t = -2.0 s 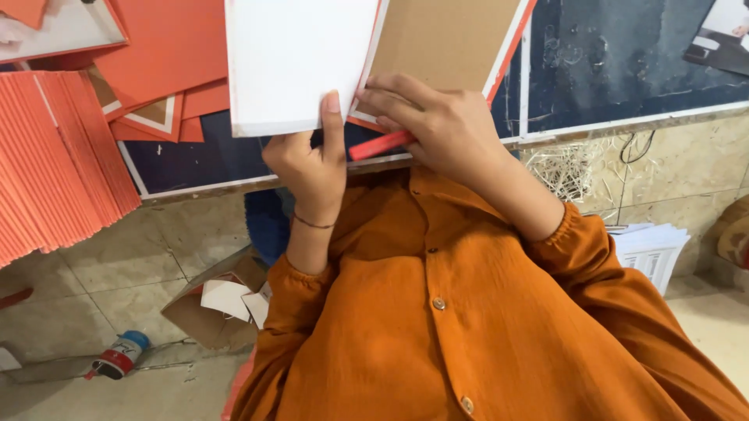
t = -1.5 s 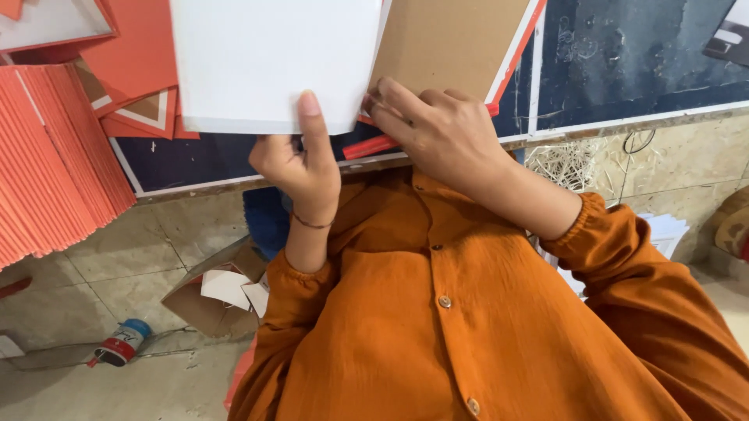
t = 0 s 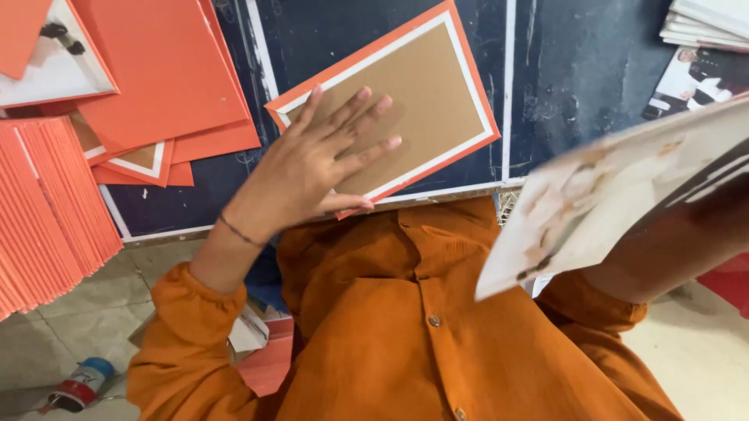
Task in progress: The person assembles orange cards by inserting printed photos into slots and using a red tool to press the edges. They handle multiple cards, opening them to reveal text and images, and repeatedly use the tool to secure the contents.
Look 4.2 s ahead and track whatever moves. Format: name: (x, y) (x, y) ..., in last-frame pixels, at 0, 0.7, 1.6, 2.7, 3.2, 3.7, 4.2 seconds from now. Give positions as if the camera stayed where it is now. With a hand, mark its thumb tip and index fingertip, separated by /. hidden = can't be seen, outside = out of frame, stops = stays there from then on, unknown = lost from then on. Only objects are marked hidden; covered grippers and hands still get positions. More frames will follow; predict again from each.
red utility knife: hidden hidden (566, 222) (491, 174) (492, 172) (492, 170) (493, 164)
orange card with brown panel: (384, 111) (399, 132) (415, 127) stops
folded wedding photo invitation insert: hidden hidden (430, 176) (411, 163) stops
left hand: (377, 200)/(398, 130) (364, 159)/(328, 113) (322, 202)/(310, 180) (323, 162)/(309, 176) (323, 160)/(310, 176) (326, 158)/(312, 174) (329, 147)/(320, 169)

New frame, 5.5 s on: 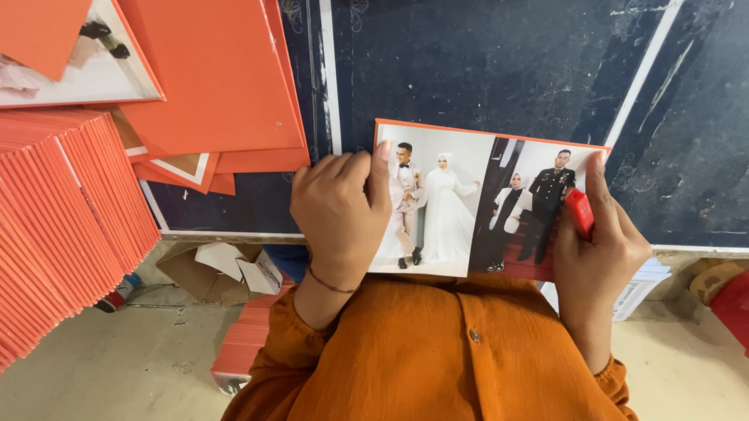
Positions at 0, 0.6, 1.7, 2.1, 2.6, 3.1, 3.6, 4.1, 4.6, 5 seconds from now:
red utility knife: (579, 213) (558, 210) (605, 321) (564, 205) (561, 201) (565, 197) (579, 190) (575, 189) stops
folded wedding photo invitation insert: (480, 205) (522, 240) (509, 244) (488, 187) (487, 180) (490, 182) (481, 185) stops
left hand: (387, 144)/(366, 196) (488, 292)/(441, 297) (378, 219)/(362, 237) (374, 185)/(357, 207) (373, 178)/(357, 203) (373, 172)/(363, 195) (378, 158)/(367, 192) (371, 149)/(358, 189) stops
right hand: (588, 201)/(598, 160) (572, 215)/(592, 162) (608, 258)/(634, 236) (584, 172)/(599, 139) (586, 169)/(599, 135) (587, 171)/(598, 132) (590, 169)/(595, 130) (585, 162)/(592, 130) stops

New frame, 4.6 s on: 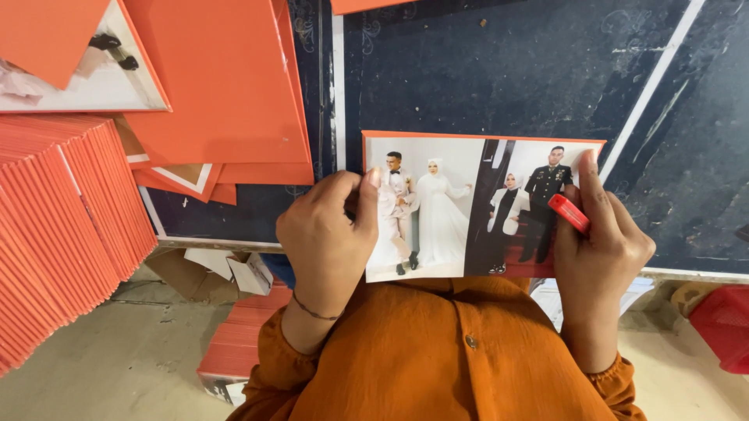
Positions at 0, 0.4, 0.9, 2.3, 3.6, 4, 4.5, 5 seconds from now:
red utility knife: (570, 214) (566, 212) (564, 208) (613, 228) (530, 252) (539, 220) (501, 227) (450, 269)
folded wedding photo invitation insert: (474, 209) (473, 208) (475, 206) (458, 193) (463, 218) (463, 197) stops
left hand: (372, 173)/(358, 212) (374, 171)/(357, 212) (374, 152)/(347, 210) (400, 179)/(345, 199) (398, 209)/(355, 193) (412, 249)/(399, 198) (381, 250)/(366, 216) (373, 271)/(318, 239)
right hand: (581, 189)/(586, 159) (578, 187)/(584, 159) (576, 185)/(583, 158) (543, 237)/(557, 244) (503, 249)/(539, 213) (574, 227)/(548, 203) (523, 236)/(502, 218) unknown

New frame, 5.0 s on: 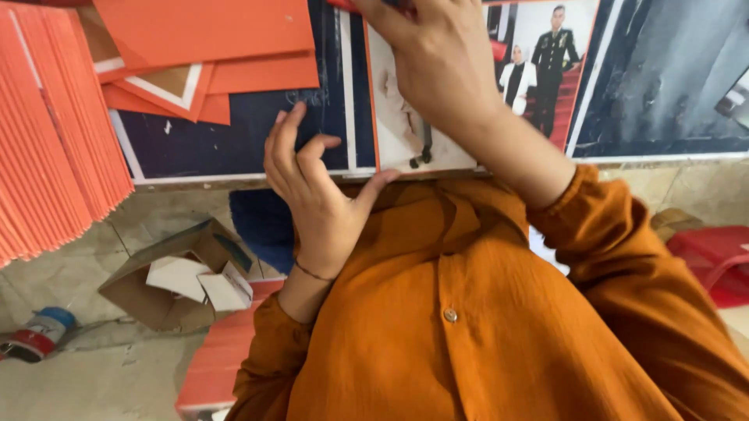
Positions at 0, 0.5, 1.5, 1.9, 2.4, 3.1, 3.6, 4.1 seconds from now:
red utility knife: (475, 164) (430, 215) (433, 72) (594, 13) (568, 113) (517, 118) outside hidden
folded wedding photo invitation insert: (480, 80) (480, 80) (467, 73) (477, 71) (482, 73) outside stops
orange card with brown panel: hidden hidden hidden hidden hidden hidden outside (520, 71)
left hand: (399, 168)/(334, 142) (446, 178)/(394, 80) (378, 148)/(356, 132) (379, 152)/(338, 125) (378, 155)/(335, 125) unknown

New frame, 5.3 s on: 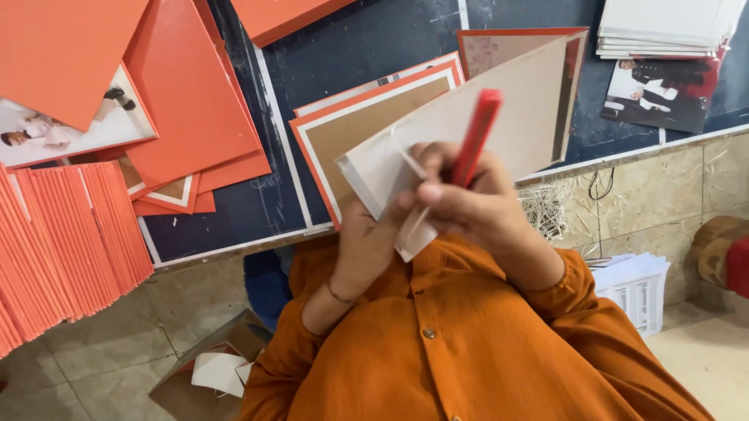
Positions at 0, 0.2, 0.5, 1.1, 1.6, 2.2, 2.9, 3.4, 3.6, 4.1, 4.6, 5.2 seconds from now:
red utility knife: (474, 140) (664, 115) (700, 179) (702, 215) (420, 176) (598, 205) (584, 146) (486, 124) (470, 124) (466, 120) (463, 119) (476, 114)
folded wedding photo invitation insert: (468, 134) (374, 140) (220, 110) (221, 77) (311, 92) (324, 87) (420, 166) (385, 67) (383, 67) (381, 64) (375, 59) (347, 74)
thin white tape backing strip: (410, 161) (522, 99) (489, 172) (401, 146) (420, 192) hidden hidden hidden hidden hidden hidden hidden
left hand: (405, 190)/(410, 198) (316, 178)/(312, 185) (181, 161)/(158, 135) (230, 125)/(216, 172) (239, 122)/(247, 79) (281, 165)/(292, 162) (268, 204)/(221, 195) (306, 174)/(296, 185) (310, 169)/(301, 181) (308, 167)/(299, 177) (308, 159)/(301, 171) (305, 142)/(304, 155)
right hand: (428, 188)/(440, 186) (595, 123)/(599, 130) (682, 164)/(690, 174) (737, 193)/(718, 202) (414, 192)/(401, 165) (573, 227)/(585, 207) (525, 150)/(525, 138) (469, 106)/(479, 70) (463, 110)/(467, 74) (463, 106)/(460, 76) stops

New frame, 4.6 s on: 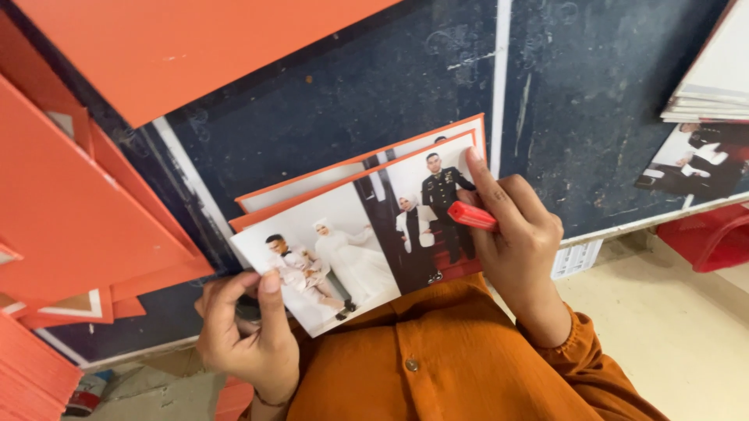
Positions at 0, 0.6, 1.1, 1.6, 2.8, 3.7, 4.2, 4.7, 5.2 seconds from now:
red utility knife: (474, 216) (489, 203) (483, 205) (467, 206) (563, 207) (530, 217) (520, 219) (466, 229) hidden
folded wedding photo invitation insert: (372, 236) (375, 240) (375, 239) (372, 235) (377, 243) (372, 239) (373, 237) (371, 233) (376, 252)
left hand: (269, 273)/(261, 277) (264, 264)/(263, 270) (263, 256)/(261, 269) (267, 251)/(263, 263) (275, 245)/(262, 270) (275, 241)/(260, 263) (276, 243)/(261, 264) (287, 251)/(263, 272) (287, 275)/(257, 279)
right hand: (474, 188)/(474, 156) (473, 176)/(479, 151) (473, 178)/(476, 152) (487, 190)/(473, 153) (489, 223)/(488, 201) (477, 245)/(490, 249) (472, 245)/(489, 253) (482, 252)/(488, 214) unknown

